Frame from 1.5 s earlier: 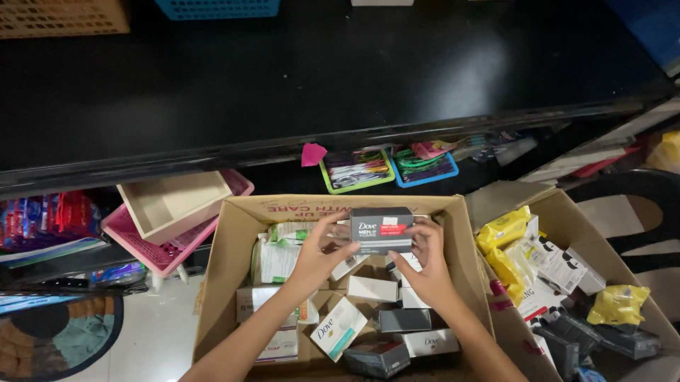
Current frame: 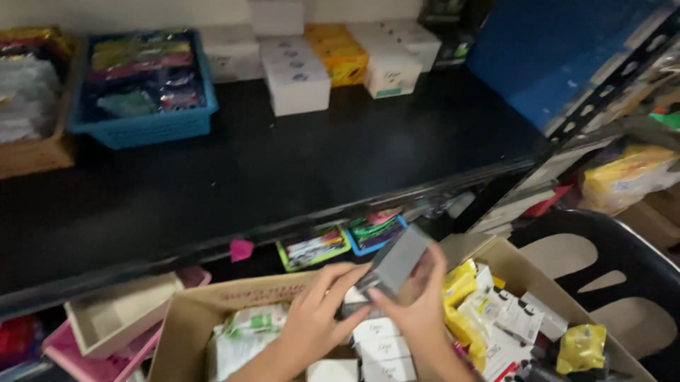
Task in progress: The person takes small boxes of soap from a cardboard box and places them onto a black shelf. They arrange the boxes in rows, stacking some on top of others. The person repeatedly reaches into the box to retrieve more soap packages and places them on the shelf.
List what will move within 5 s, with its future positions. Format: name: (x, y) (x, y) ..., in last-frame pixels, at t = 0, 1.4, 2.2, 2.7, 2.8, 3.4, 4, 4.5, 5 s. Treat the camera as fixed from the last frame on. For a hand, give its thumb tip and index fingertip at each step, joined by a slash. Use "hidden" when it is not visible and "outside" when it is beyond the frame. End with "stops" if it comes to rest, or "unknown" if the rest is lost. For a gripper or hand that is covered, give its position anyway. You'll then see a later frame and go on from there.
dark gray Dove Men soap box: (395, 263) (468, 53) (457, 53) stops
white Dove soap box with teal stripe: (333, 371) (333, 371) (333, 371) (333, 371) (333, 365) (316, 337) (318, 316) (322, 329) (376, 256)
left hand: (367, 307)/(357, 265) (290, 207)/(286, 179) (334, 346)/(343, 334) (313, 341)/(316, 328) (311, 340)/(313, 328) (316, 324)/(314, 329) (312, 320)/(314, 302) (316, 334)/(317, 309) (364, 292)/(358, 245)
right hand: (370, 291)/(419, 238) (441, 69)/(488, 60) (421, 301)/(418, 291) (361, 366)/(353, 337) (356, 377)/(348, 343) (357, 343)/(341, 323) (357, 317)/(359, 295) (365, 328)/(365, 299) (360, 310)/(421, 238)

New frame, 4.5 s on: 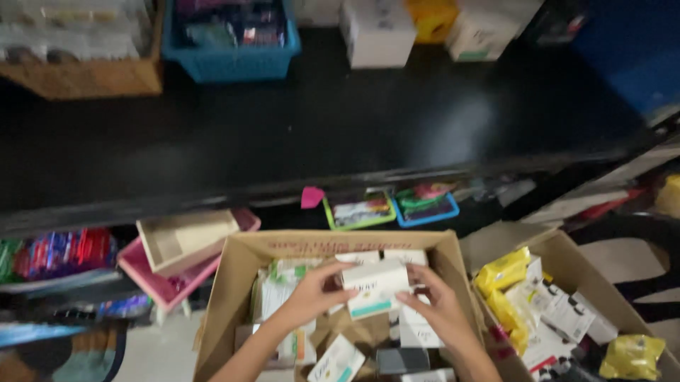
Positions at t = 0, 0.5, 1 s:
white Dove soap box with teal stripe: (376, 290) (464, 228) outside
left hand: (355, 294)/(358, 271) (425, 263)/(430, 214) (335, 142)/(327, 99)
right hand: (401, 298)/(404, 271) (407, 280)/(488, 220) (496, 23)/outside

